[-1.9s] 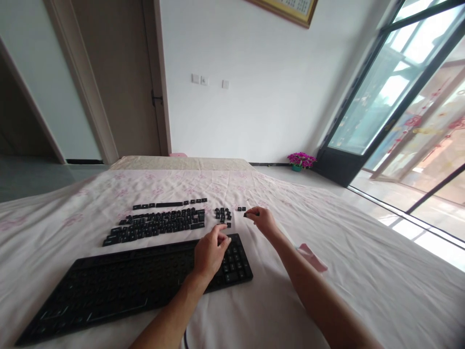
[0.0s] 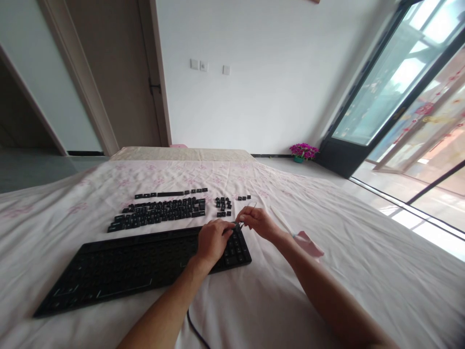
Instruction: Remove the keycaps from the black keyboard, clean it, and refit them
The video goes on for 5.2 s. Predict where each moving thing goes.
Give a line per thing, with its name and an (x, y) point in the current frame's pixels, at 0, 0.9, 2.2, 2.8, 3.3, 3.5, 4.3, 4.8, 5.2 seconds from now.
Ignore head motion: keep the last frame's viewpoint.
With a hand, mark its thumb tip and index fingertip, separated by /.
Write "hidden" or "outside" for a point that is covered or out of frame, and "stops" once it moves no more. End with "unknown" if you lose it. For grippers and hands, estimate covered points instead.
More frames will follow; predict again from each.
wire keycap puller: (240, 224) (241, 215) (238, 218) hidden hidden hidden (236, 215) (229, 221) (230, 221)
small black keycap: hidden hidden (235, 223) (248, 207) (254, 196) stops
left hand: (231, 231)/(236, 228) (235, 234)/(236, 228) (234, 228)/(232, 217) (232, 223)/(226, 209) (230, 223)/(229, 211) (230, 220)/(229, 211) (210, 220)/(214, 220) (216, 232)/(221, 231) (220, 241)/(222, 238)
right hand: (240, 217)/(238, 221) (234, 217)/(234, 224) (243, 214)/(235, 218) (251, 205)/(250, 207) (257, 196)/(255, 196) (257, 196)/(255, 195) (228, 216)/(226, 221) (222, 224)/(221, 234) (224, 225)/(223, 236)

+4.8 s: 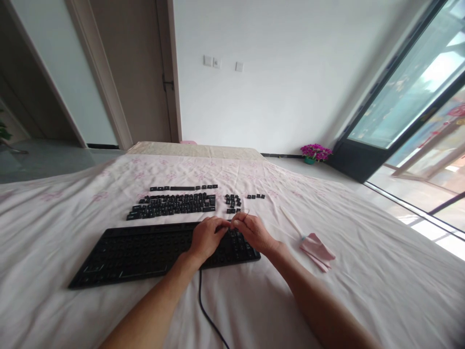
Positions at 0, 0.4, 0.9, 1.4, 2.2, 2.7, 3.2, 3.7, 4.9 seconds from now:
wire keycap puller: (240, 218) (242, 218) (241, 218) (239, 222) (239, 228) (249, 221) (248, 219) (251, 219) hidden
left hand: (226, 227)/(231, 227) (230, 237)/(233, 234) (228, 233)/(232, 234) (229, 233)/(230, 236) (233, 228)/(231, 230) (233, 233)/(231, 232) (228, 235)/(233, 231) (228, 235)/(234, 232) (226, 227)/(229, 220)
right hand: (234, 221)/(233, 230) (236, 221)/(233, 232) (235, 221)/(234, 232) (233, 224)/(233, 235) (237, 230)/(231, 235) (246, 217)/(237, 228) (246, 214)/(238, 227) (253, 212)/(245, 224) (254, 198)/(253, 199)

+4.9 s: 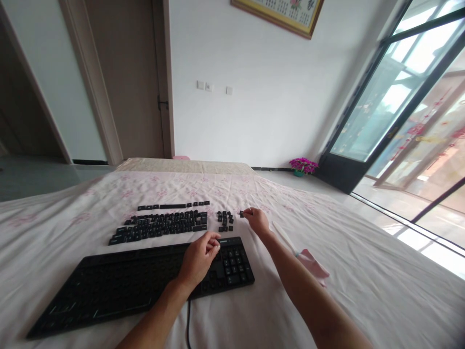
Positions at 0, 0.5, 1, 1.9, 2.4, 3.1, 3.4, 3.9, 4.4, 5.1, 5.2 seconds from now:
wire keycap puller: hidden hidden (236, 232) (236, 242) (240, 238) (246, 244) (234, 248) hidden hidden hidden hidden
small black keycap: hidden hidden hidden hidden hidden hidden hidden (227, 243) (249, 221) (245, 217) (245, 217)
left hand: (217, 247)/(220, 239) (216, 247)/(221, 243) (218, 251)/(224, 247) (218, 253)/(224, 250) (233, 259)/(230, 253) (234, 254)/(234, 253) (227, 254)/(230, 244) (229, 249)/(224, 232) (227, 251)/(229, 236) (226, 250)/(230, 240) (226, 249)/(230, 240)
right hand: (246, 214)/(245, 215) (245, 211)/(244, 215) (233, 231)/(232, 233) (230, 248)/(228, 249) (232, 244)/(230, 248) (242, 241)/(237, 251) (234, 249)/(228, 252) (230, 245)/(230, 246) (251, 220)/(251, 220) (249, 212)/(250, 215) (252, 208)/(249, 217)

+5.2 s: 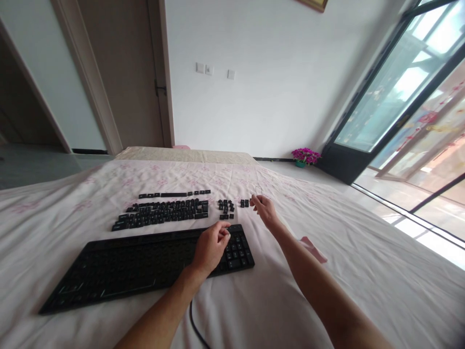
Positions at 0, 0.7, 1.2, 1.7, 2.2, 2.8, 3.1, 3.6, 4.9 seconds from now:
wire keycap puller: hidden (241, 225) (240, 227) (244, 228) (247, 229) (248, 226) (248, 225) (256, 225) hidden
small black keycap: hidden hidden hidden hidden hidden hidden hidden (242, 233) (233, 229)
left hand: (227, 236)/(231, 227) (227, 235)/(231, 227) (229, 239)/(235, 233) (240, 242)/(239, 238) (241, 239)/(240, 240) (239, 234)/(238, 237) (237, 240)/(239, 231) (243, 240)/(242, 229) (234, 232)/(233, 229)
right hand: (254, 197)/(250, 206) (238, 224)/(236, 230) (239, 226)/(238, 233) (238, 228)/(238, 236) (242, 225)/(241, 236) (235, 226)/(236, 236) (244, 218)/(241, 230) (254, 215)/(248, 229) (237, 231)/(235, 228)

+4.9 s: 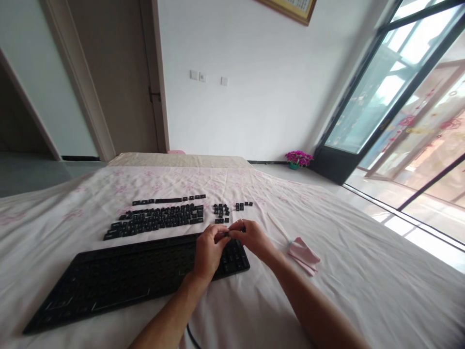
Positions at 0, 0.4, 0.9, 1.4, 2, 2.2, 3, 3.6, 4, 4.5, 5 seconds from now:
wire keycap puller: hidden hidden hidden hidden (246, 236) (245, 238) (237, 236) (236, 237) (238, 233) (243, 233) (242, 238)
small black keycap: (227, 233) (235, 225) (247, 208) stops
left hand: (229, 236)/(229, 233) (228, 236)/(226, 223) (228, 238)/(232, 234) (227, 238)/(232, 234) (229, 239)/(234, 238) (229, 239)/(234, 239) (229, 238)/(232, 240) (228, 239)/(232, 239) (229, 240)/(234, 240) (240, 245)/(238, 246) (241, 238)/(238, 246)
right hand: (232, 234)/(230, 232) (238, 225)/(236, 225) (250, 208)/(248, 208) (252, 199)/(249, 208) (243, 230)/(244, 233) (242, 233)/(243, 235) (232, 241)/(231, 243) (234, 240)/(232, 242) (234, 238)/(233, 239) (240, 231)/(238, 242) (239, 235)/(237, 244)

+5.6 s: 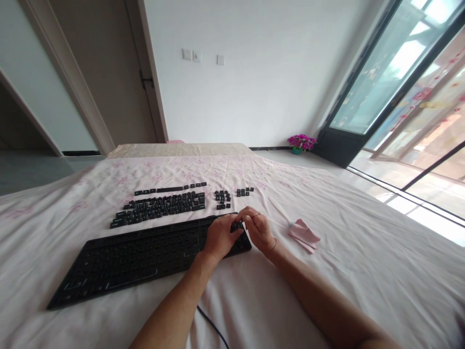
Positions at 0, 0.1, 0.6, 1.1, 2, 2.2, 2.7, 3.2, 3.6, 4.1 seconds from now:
wire keycap puller: (248, 217) (249, 217) hidden hidden hidden (259, 195) (235, 209) (230, 220) (226, 224) (234, 223)
long black keycap: (237, 225) (237, 224) (234, 216) (257, 197) (252, 195) stops
left hand: (240, 230)/(240, 222) (240, 230)/(241, 220) (234, 216)/(230, 207) (230, 215)/(230, 207) (231, 213)/(232, 209) (214, 203)/(221, 203) (213, 222)/(218, 219) (218, 228)/(224, 226) (220, 231)/(222, 234) (227, 234)/(223, 237)
right hand: (245, 214)/(239, 222) (248, 212)/(240, 220) (239, 221)/(239, 222) (260, 199)/(259, 201) (260, 187)/(259, 195) (258, 183)/(251, 197) (229, 217)/(227, 221) (225, 225)/(222, 231) (220, 229)/(218, 236) (226, 225)/(225, 233)

